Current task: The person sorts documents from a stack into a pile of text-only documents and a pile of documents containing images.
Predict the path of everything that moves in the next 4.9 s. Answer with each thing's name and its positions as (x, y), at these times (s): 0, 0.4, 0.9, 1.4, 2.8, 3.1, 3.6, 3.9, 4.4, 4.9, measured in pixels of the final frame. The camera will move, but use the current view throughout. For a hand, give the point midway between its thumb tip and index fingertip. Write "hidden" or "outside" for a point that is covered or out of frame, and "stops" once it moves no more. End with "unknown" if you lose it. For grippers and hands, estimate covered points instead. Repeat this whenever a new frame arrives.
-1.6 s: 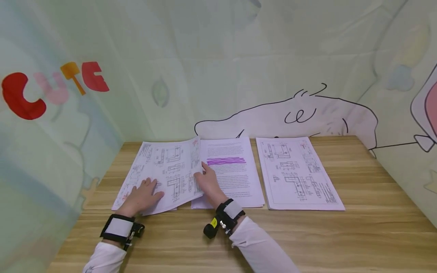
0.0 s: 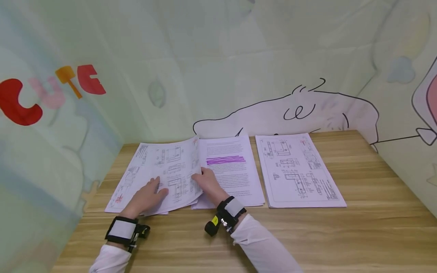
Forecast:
technical drawing sheet with red stamp: (174, 173) (181, 168) (204, 148) (240, 140) (297, 169) stops
left hand: (168, 183) (182, 177) (189, 161) (222, 150) (277, 176) (274, 174) (271, 170) (247, 161) (179, 165) (154, 177)
right hand: (197, 174) (207, 171) (237, 153) (275, 146) (333, 172) (332, 174) (327, 170) (310, 160) (259, 156) (220, 161)

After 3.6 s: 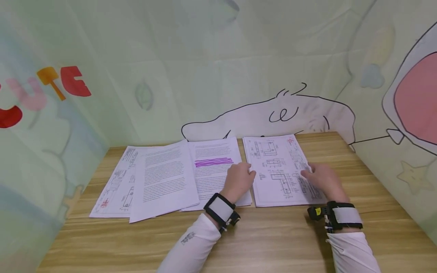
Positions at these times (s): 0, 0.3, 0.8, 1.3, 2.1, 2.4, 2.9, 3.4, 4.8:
text-only sheet: (164, 179) (164, 179) (164, 179) (164, 179) (157, 180) (157, 179) (162, 165) (188, 153) (208, 173)
left hand: (257, 170) (234, 162) (167, 167) (141, 179) (140, 179) (141, 179) (149, 172) (174, 158) (192, 173)
right hand: (310, 169) (294, 160) (246, 157) (208, 163) (197, 169) (193, 178) (200, 168) (226, 156) (241, 177)

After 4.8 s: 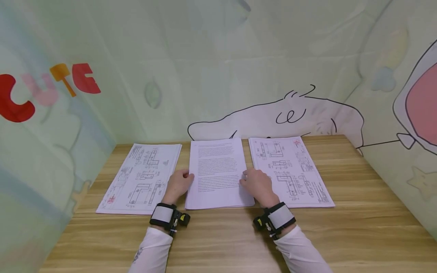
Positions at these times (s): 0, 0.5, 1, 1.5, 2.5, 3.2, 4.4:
technical drawing sheet with red stamp: (143, 177) (143, 177) (143, 177) (146, 177) (156, 176) (176, 152) (276, 157)
left hand: (197, 172) (173, 166) (132, 177) (129, 183) (141, 186) (160, 168) (260, 170)
right hand: (247, 177) (234, 167) (195, 172) (176, 179) (179, 184) (208, 162) (308, 162)

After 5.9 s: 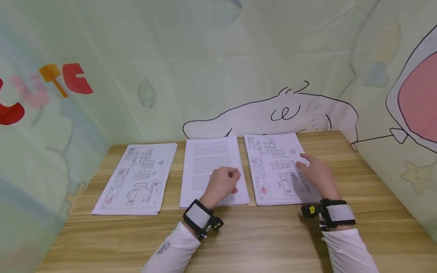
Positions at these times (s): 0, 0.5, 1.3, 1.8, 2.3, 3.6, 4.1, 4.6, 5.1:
technical drawing sheet with red stamp: (138, 177) (138, 177) (138, 177) (141, 176) (144, 176) (165, 152) (195, 146) (238, 142) (272, 154)
left hand: (243, 171) (173, 162) (122, 183) (123, 187) (129, 188) (148, 167) (181, 159) (220, 155) (253, 166)
right hand: (302, 158) (263, 156) (193, 168) (172, 180) (177, 177) (196, 163) (226, 151) (266, 149) (303, 157)

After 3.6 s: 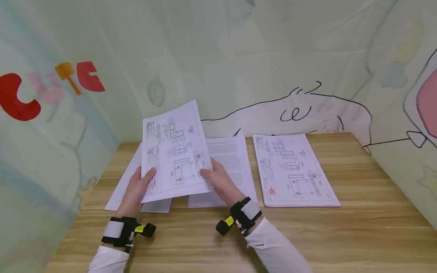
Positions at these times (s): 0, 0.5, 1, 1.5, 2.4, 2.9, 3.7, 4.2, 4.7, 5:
technical drawing sheet with red stamp: (175, 151) (205, 146) (248, 142) (282, 155) (291, 169) stops
text-only sheet: (126, 179) (126, 179) (126, 179) (126, 179) (126, 179) (126, 179) (126, 179) (126, 179) (155, 177) (155, 178)
left hand: (156, 164) (190, 158) (228, 155) (261, 167) (267, 176) (249, 163) (163, 162) (131, 178) (136, 182) (139, 183)
right hand: (204, 162) (235, 151) (276, 150) (313, 159) (322, 166) (298, 150) (221, 156) (187, 173) (183, 177) (186, 175)

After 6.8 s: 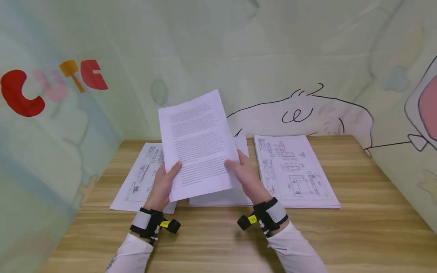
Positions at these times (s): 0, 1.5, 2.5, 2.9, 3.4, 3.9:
text-only sheet: (197, 146) (222, 170) stops
technical drawing sheet: (140, 175) (140, 175) (140, 175) (152, 177) stops
left hand: (184, 159) (203, 177) (146, 166) (135, 178) (135, 177) (136, 183)
right hand: (234, 154) (252, 178) (198, 170) (181, 174) (186, 172) (185, 172)

